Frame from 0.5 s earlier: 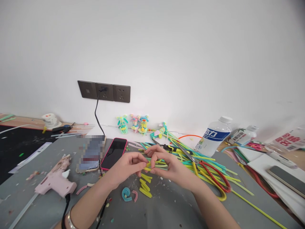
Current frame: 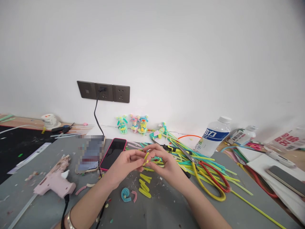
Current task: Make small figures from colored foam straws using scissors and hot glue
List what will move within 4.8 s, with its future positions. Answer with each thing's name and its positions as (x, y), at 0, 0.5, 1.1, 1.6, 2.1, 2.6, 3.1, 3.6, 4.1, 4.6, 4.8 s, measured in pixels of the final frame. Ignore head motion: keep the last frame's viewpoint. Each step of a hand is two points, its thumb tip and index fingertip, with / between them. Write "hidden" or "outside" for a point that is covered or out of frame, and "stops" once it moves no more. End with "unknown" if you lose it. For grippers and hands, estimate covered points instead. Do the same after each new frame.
short folded yellow fuzzy stem: (146, 157) (149, 155) (148, 155) (148, 155) (149, 154) (149, 157) (148, 156) (147, 158) (144, 161) (145, 153) (150, 162)
yellow fuzzy stem: hidden hidden hidden hidden hidden hidden hidden hidden (146, 169) (149, 166) (153, 153)
left hand: (147, 158)/(148, 159) (148, 160)/(149, 162) (148, 159)/(149, 160) (147, 159)/(146, 162) (146, 159)/(147, 161) (147, 159)/(146, 166) (146, 158)/(144, 170) (146, 158)/(148, 167) (142, 158)/(142, 161) (141, 154)/(142, 155) (145, 160)/(146, 162)
right hand: (145, 162)/(147, 166) (147, 157)/(153, 163) (146, 156)/(148, 158) (146, 156)/(147, 159) (147, 156)/(148, 159) (148, 157)/(149, 161) (149, 155)/(153, 162) (152, 154)/(155, 162) (148, 166)/(151, 169) (157, 170)/(156, 171) (160, 166)/(159, 167)

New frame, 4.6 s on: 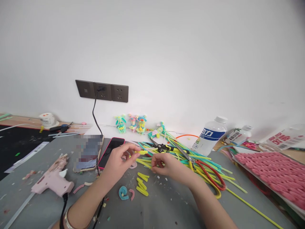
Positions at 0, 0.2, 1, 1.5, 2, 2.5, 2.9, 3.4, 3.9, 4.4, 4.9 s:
short folded yellow fuzzy stem: (142, 152) (147, 161) (145, 169) (143, 163) (144, 163) (140, 153) (145, 158) (144, 155) stops
yellow fuzzy stem: (147, 165) (151, 152) (160, 147) (158, 146) (155, 151) (150, 137) (167, 148) (158, 151) (159, 152) (162, 149) (162, 150)
left hand: (139, 153)/(140, 154) (142, 159)/(143, 161) (142, 168)/(144, 169) (145, 164)/(144, 164) (143, 160)/(140, 164) (137, 152)/(136, 155) (143, 158)/(141, 159) (143, 156)/(139, 158) (142, 155)/(140, 156) (141, 156)/(138, 160) (141, 157)/(140, 162)
right hand: (154, 168)/(153, 170) (157, 164)/(156, 166) (149, 152)/(151, 155) (147, 152)/(149, 151) (165, 139)/(166, 135) (164, 138)/(160, 146) (153, 147)/(153, 152) (148, 150)/(149, 153) (148, 150)/(150, 154) (149, 150)/(148, 152) (150, 150)/(149, 155)

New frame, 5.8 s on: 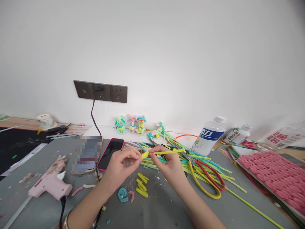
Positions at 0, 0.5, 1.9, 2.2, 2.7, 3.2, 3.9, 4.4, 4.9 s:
short folded yellow fuzzy stem: (145, 155) (145, 158) (141, 173) stops
yellow fuzzy stem: (164, 152) (163, 166) (161, 166) (155, 171) (153, 170) (146, 149) (157, 156) (149, 159) (147, 161)
left hand: (140, 159)/(139, 165) (141, 161)/(139, 168) (145, 157)/(140, 165) (143, 152)/(139, 161) (141, 151)/(136, 160) (134, 145)/(131, 148) (146, 154)/(139, 164) (151, 166)/(145, 171) (149, 166)/(141, 169)
right hand: (150, 152)/(149, 155) (153, 154)/(155, 162) (148, 159)/(147, 165) (147, 160)/(145, 167) (147, 161)/(140, 162) (157, 148)/(148, 153) (150, 156)/(150, 157) (145, 161)/(146, 167) (145, 157)/(146, 164)

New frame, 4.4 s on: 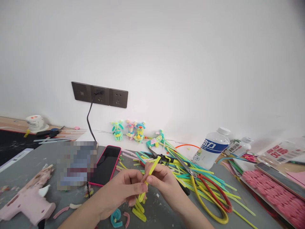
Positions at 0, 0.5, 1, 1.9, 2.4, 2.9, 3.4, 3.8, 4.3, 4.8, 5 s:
yellow fuzzy stem: (149, 174) (147, 176) (144, 178) (147, 179) (145, 182) (142, 171) (140, 170) (141, 176) (142, 179) (139, 173) (145, 171)
left hand: (152, 184)/(144, 189) (150, 184)/(140, 187) (148, 178)/(143, 186) (145, 168)/(141, 179) (145, 168)/(140, 181) (141, 165)/(137, 173) (141, 170)/(141, 168) (142, 177)/(141, 177) (140, 179)/(141, 180) (144, 176)/(146, 171) (142, 175)/(142, 179)
right hand: (145, 178)/(145, 185) (145, 173)/(146, 180) (145, 172)/(145, 178) (146, 173)/(147, 179) (145, 174)/(145, 182) (145, 175)/(139, 177) (144, 170)/(141, 176) (143, 173)/(142, 183) (143, 175)/(145, 184) (144, 169)/(145, 177) (143, 170)/(144, 176)

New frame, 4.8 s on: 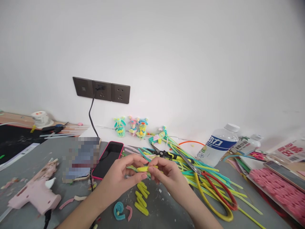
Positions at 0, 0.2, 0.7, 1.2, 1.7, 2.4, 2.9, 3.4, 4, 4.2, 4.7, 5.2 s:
yellow fuzzy stem: (141, 169) (148, 167) (145, 184) (143, 183) (143, 179) (142, 176) (141, 173) (139, 174) (142, 169) (144, 169) (150, 169) (151, 170)
left hand: (146, 172)/(148, 167) (145, 171)/(144, 175) (152, 182)/(146, 179) (151, 180)/(148, 181) (149, 177)/(148, 182) (147, 168)/(145, 172) (145, 164)/(145, 165) (142, 165)/(136, 170) (143, 164)/(140, 169) (144, 166)/(141, 169) (144, 170)/(145, 178) (146, 172)/(146, 174)
right hand: (147, 165)/(148, 173) (146, 166)/(147, 172) (146, 170)/(143, 178) (147, 169)/(145, 174) (148, 167)/(148, 175) (149, 171)/(151, 183) (148, 173)/(143, 174) (148, 173)/(141, 174) (142, 170)/(144, 184) (146, 165)/(148, 178) (146, 166)/(150, 177) (148, 166)/(150, 179)

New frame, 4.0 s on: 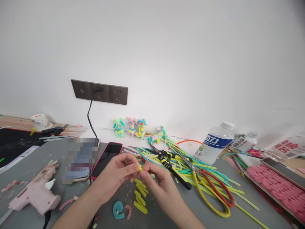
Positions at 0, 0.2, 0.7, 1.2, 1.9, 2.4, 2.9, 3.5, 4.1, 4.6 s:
yellow fuzzy stem: (140, 169) (142, 168) (147, 168) (148, 169) (146, 171) (140, 169) (136, 154) (136, 155) (144, 177) (141, 177)
yellow fuzzy stem: hidden hidden hidden hidden hidden hidden (148, 171) (149, 143) (159, 139) (163, 145)
left hand: (141, 164)/(138, 168) (142, 165)/(139, 168) (142, 169)/(143, 177) (144, 171)/(144, 173) (142, 169)/(130, 181) (140, 164)/(129, 177) (133, 154)/(134, 168) (132, 155)/(134, 167) (138, 176)/(144, 179) (134, 179)/(142, 176)
right hand: (140, 169)/(142, 183) (144, 165)/(146, 177) (144, 165)/(148, 176) (146, 165)/(148, 177) (143, 169)/(144, 180) (145, 167)/(141, 174) (151, 170)/(146, 171) (156, 153)/(152, 149) (158, 151)/(155, 146) (157, 152)/(156, 151)

